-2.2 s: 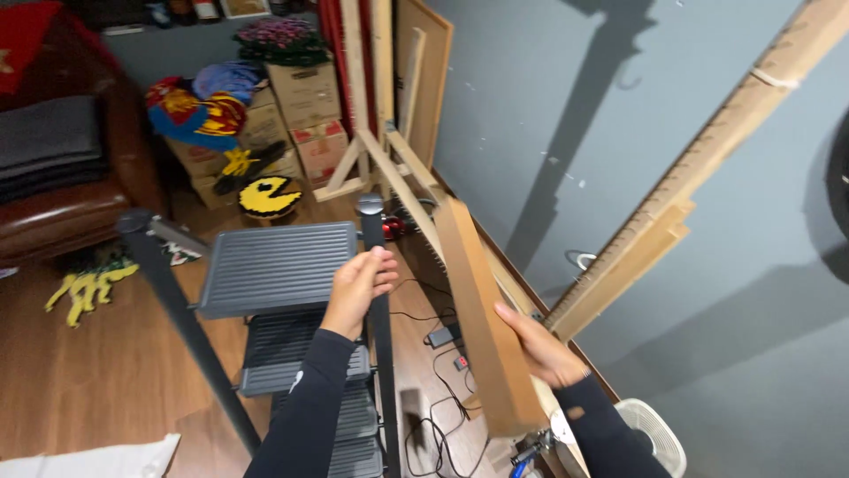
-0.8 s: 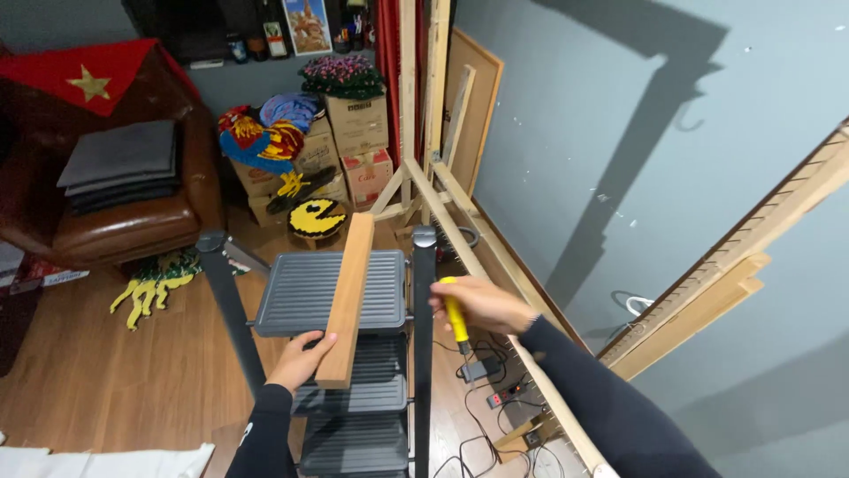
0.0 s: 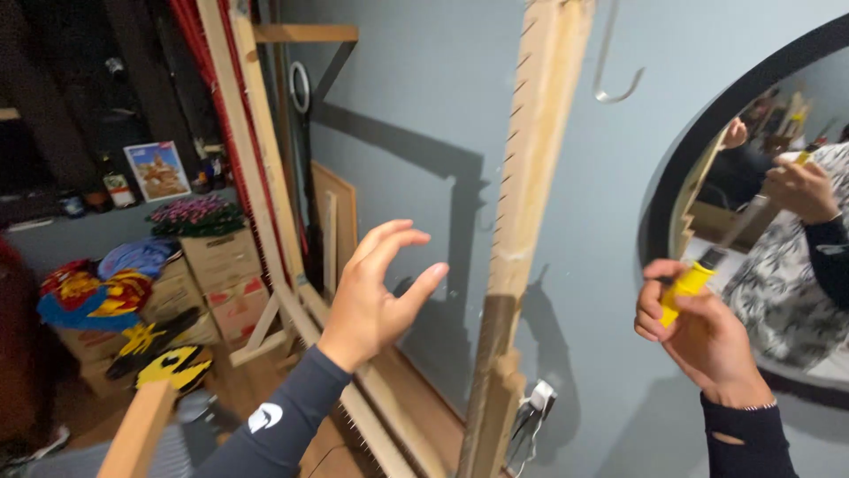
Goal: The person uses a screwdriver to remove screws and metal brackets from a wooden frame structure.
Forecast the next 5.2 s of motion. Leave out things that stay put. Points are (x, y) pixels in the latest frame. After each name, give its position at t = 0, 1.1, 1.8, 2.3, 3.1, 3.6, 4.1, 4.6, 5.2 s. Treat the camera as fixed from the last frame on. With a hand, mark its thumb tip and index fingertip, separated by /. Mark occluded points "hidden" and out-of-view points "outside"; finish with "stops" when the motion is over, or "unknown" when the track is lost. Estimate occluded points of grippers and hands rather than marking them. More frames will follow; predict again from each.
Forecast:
yellow-handled screwdriver: (700, 272) (651, 78) (651, 83) (648, 83) (648, 79) (663, 78) (646, 85) (645, 89) (662, 77)
left hand: (434, 268)/(419, 241) (618, 70)/(589, 76) (633, 85)/(607, 86) (628, 91)/(599, 87) stops
right hand: (681, 300)/(657, 274) (660, 89)/(652, 70) (673, 83)/(645, 84) (668, 90)/(635, 90) (661, 86)/(643, 84) (675, 84)/(661, 70) (660, 96)/(635, 103) (652, 103)/(651, 84) (675, 83)/(654, 67)

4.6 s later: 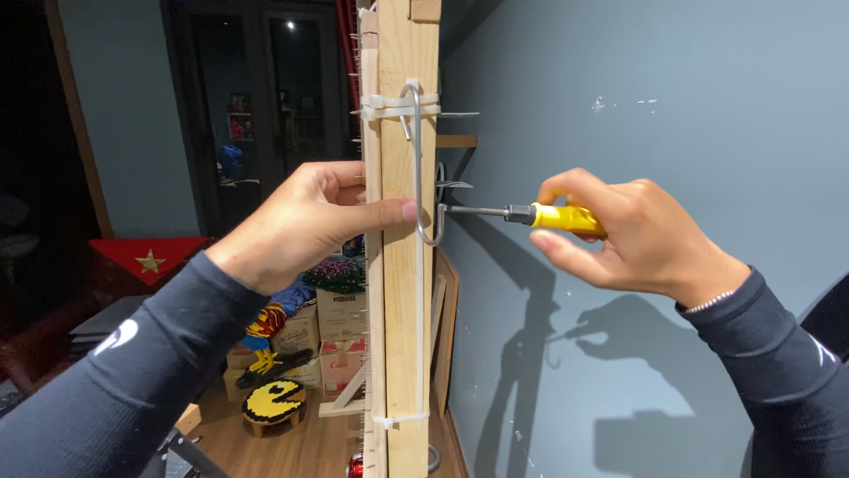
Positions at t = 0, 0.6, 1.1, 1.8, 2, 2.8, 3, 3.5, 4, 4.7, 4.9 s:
right hand: (539, 237)/(551, 210) (536, 213)/(529, 187) (535, 218)/(532, 193) (531, 218)/(523, 216) (533, 222)/(537, 231) (542, 230)/(538, 224) (518, 247)/(568, 251) (517, 231)/(554, 218) (533, 225)/(549, 252) (533, 235)/(533, 229) (531, 234)/(537, 203)

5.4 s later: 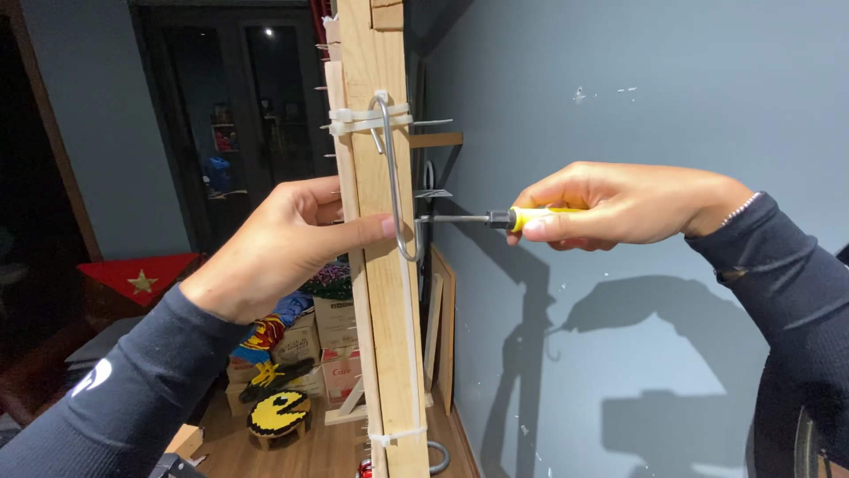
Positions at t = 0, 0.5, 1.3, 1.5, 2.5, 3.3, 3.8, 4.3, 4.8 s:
yellow-handled screwdriver: (512, 219) (515, 204) (517, 206) (517, 209) (526, 215) (533, 208) (529, 228) (529, 214) (532, 222)
left hand: (388, 230)/(397, 214) (389, 231)/(396, 221) (392, 231)/(399, 220) (393, 231)/(399, 218) (398, 236)/(403, 223) (401, 237)/(405, 221) (401, 237)/(406, 223) (400, 238)/(404, 225) (407, 238)/(410, 227)
right hand: (525, 233)/(520, 250) (520, 226)/(546, 205) (515, 234)/(558, 219) (512, 225)/(556, 204) (535, 236)/(575, 215) (543, 233)/(598, 211) (541, 237)/(554, 262) (540, 233)/(538, 200) (544, 227)/(537, 231)

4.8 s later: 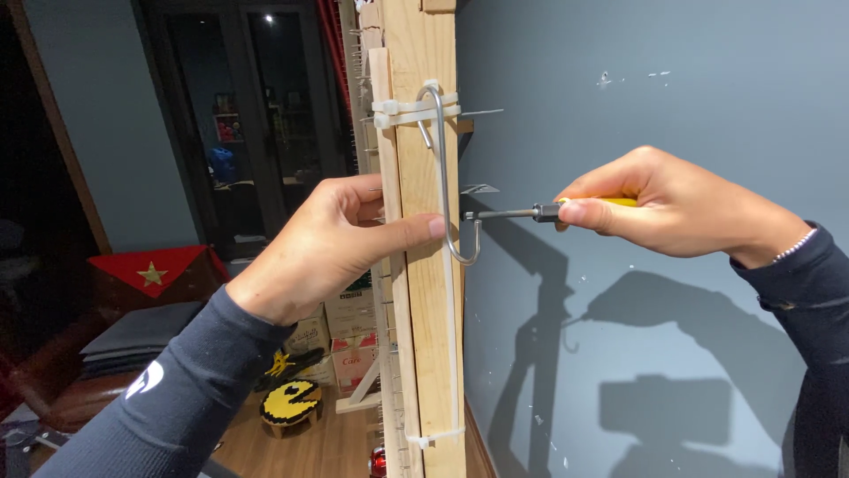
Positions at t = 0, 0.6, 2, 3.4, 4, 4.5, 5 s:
right hand: (570, 217)/(561, 220) (571, 221)/(570, 193) (556, 222)/(566, 190) (561, 224)/(595, 237) (581, 240)/(574, 208) (562, 232)/(560, 204) (564, 232)/(554, 207)

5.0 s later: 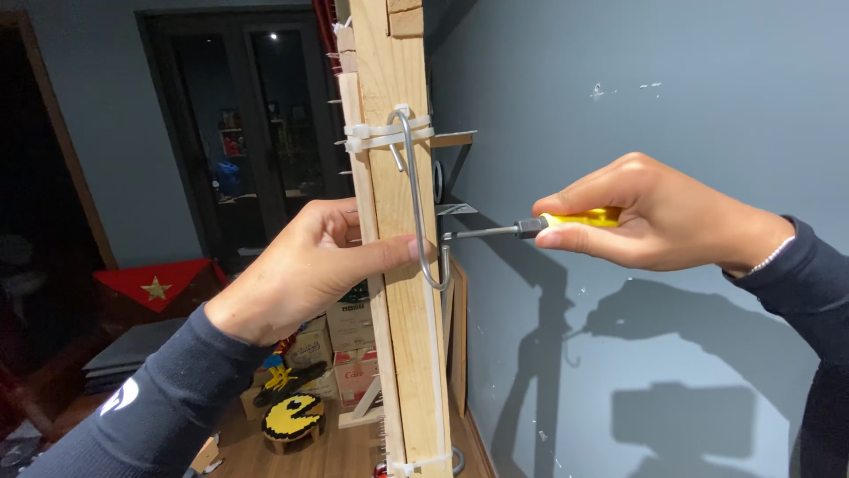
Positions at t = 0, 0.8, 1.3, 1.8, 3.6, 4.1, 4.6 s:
yellow-handled screwdriver: (541, 226) outside outside outside outside outside (128, 230)
left hand: (410, 252)/(419, 243) (421, 250)/(437, 216) (254, 390)/(257, 416) outside/(157, 466) outside unknown

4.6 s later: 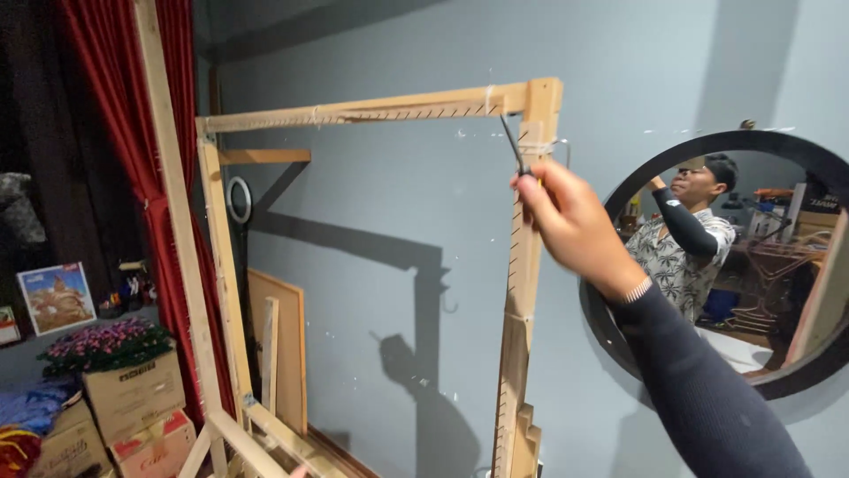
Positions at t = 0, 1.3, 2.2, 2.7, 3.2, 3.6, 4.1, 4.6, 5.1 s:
yellow-handled screwdriver: (524, 170) (488, 79) (584, 432) outside outside outside outside outside outside
right hand: (522, 186)/(515, 194) (456, 95)/(465, 86) (552, 422)/(545, 419) outside outside outside outside outside outside

